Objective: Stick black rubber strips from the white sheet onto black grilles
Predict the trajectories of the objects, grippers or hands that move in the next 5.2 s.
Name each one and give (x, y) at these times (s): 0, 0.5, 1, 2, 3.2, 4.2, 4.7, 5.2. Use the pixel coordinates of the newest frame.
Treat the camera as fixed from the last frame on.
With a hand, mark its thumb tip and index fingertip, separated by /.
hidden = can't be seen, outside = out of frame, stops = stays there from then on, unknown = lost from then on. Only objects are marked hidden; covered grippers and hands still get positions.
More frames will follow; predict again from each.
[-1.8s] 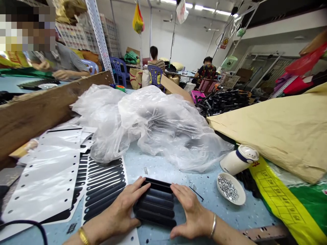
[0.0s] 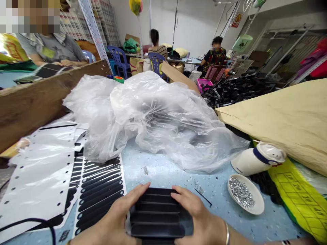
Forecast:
black oblong grille: (157, 240) (158, 227) (154, 222) stops
black oblong grille: (157, 229) (158, 216) (156, 208) (161, 203) stops
black oblong grille: (156, 216) (156, 203) (153, 196) (157, 197) stops
black oblong grille: (157, 204) (154, 191) (157, 188) stops
black oblong grille: (158, 193) (156, 182) (159, 178) stops
white sheet of black strips: (101, 201) (101, 201) (101, 201) (101, 201) (99, 225) (99, 232) (98, 221) (99, 211)
black rubber strip: hidden hidden hidden hidden outside outside (137, 224) outside
right hand: (178, 236)/(171, 194) (169, 175)/(175, 200) (168, 197)/(177, 208) (174, 186)/(172, 183) outside outside (117, 233)/(122, 220) unknown

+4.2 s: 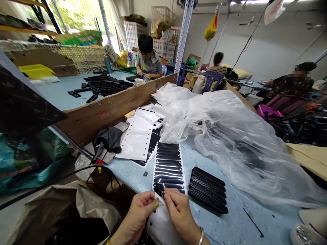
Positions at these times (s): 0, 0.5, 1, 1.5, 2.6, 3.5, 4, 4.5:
black oblong grille: (206, 203) (206, 203) (206, 203) (206, 203) (202, 204) (200, 202) stops
white sheet of black strips: (168, 180) (165, 174) (168, 168) stops
black rubber strip: (165, 192) (204, 187) (199, 213) (214, 208) (203, 201) (200, 198) stops
left hand: (163, 202)/(162, 204) (145, 182)/(151, 169) (197, 201)/(193, 206) (202, 196)/(199, 197) (192, 195)/(195, 190) stops
right hand: (165, 195)/(159, 203) (198, 181)/(197, 177) unknown

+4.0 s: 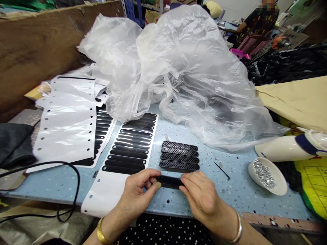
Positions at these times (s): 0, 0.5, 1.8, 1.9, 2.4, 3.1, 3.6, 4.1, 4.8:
left hand: (158, 183)/(162, 175) (158, 182)/(163, 174) (159, 182)/(162, 176) (159, 182)/(162, 176) (159, 182)/(162, 175) (159, 180)/(164, 174) (161, 177)/(163, 177) (162, 175)/(163, 176) (164, 177)/(164, 178)

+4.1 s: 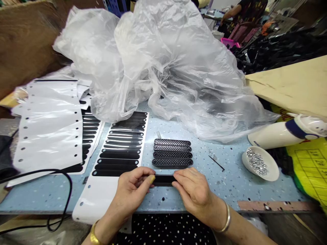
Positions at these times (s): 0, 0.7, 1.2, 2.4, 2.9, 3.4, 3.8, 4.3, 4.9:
black oblong grille: (163, 182) (164, 182) (168, 182) (169, 177) stops
black rubber strip: (163, 179) (164, 178) (168, 179) stops
thin black pick tool: (217, 163) (217, 163) (217, 163) (208, 178) (204, 183) (202, 183) (204, 182) (200, 183) (218, 170)
left hand: (154, 175)/(156, 176) (155, 176)/(156, 178) (154, 175)/(155, 175) (190, 184)/(194, 180) stops
right hand: (177, 181)/(169, 179) (177, 185)/(171, 178) (188, 187)/(186, 174) (215, 180)/(209, 183) (208, 184)/(202, 191) (204, 183)/(199, 188) (209, 184)/(201, 187) (203, 183)/(198, 189) (222, 173)/(217, 172)

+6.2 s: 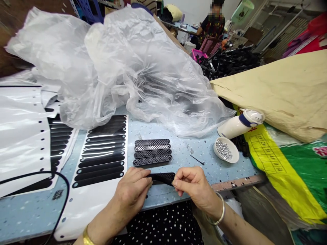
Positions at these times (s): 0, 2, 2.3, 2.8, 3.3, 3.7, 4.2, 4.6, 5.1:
white sheet of black strips: hidden (97, 181) (87, 205) (87, 210) (88, 207) (91, 197) (92, 176) stops
black rubber strip: (97, 180) (97, 180) (97, 180) (87, 220) (84, 221) (98, 208) (164, 167) (148, 168) (156, 167)
right hand: (173, 181)/(176, 185) (100, 233)/(85, 230) outside outside outside (77, 203)/(77, 211) (156, 173)/(152, 167) (148, 172)/(146, 163) (169, 167)/(166, 166)

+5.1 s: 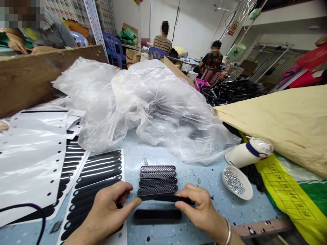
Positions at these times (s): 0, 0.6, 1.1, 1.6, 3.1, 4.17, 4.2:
black rubber strip: (162, 198) (172, 194) (156, 193) stops
left hand: (139, 199)/(135, 195) (141, 194)/(140, 196) (137, 198)/(142, 197) (137, 198)/(142, 198) (136, 199)/(147, 192) stops
right hand: (176, 200)/(174, 198) (177, 194)/(174, 191) (166, 193)/(162, 192) (164, 194)/(161, 194) (163, 192)/(160, 191) (166, 194)/(161, 191) (166, 194)/(161, 191)

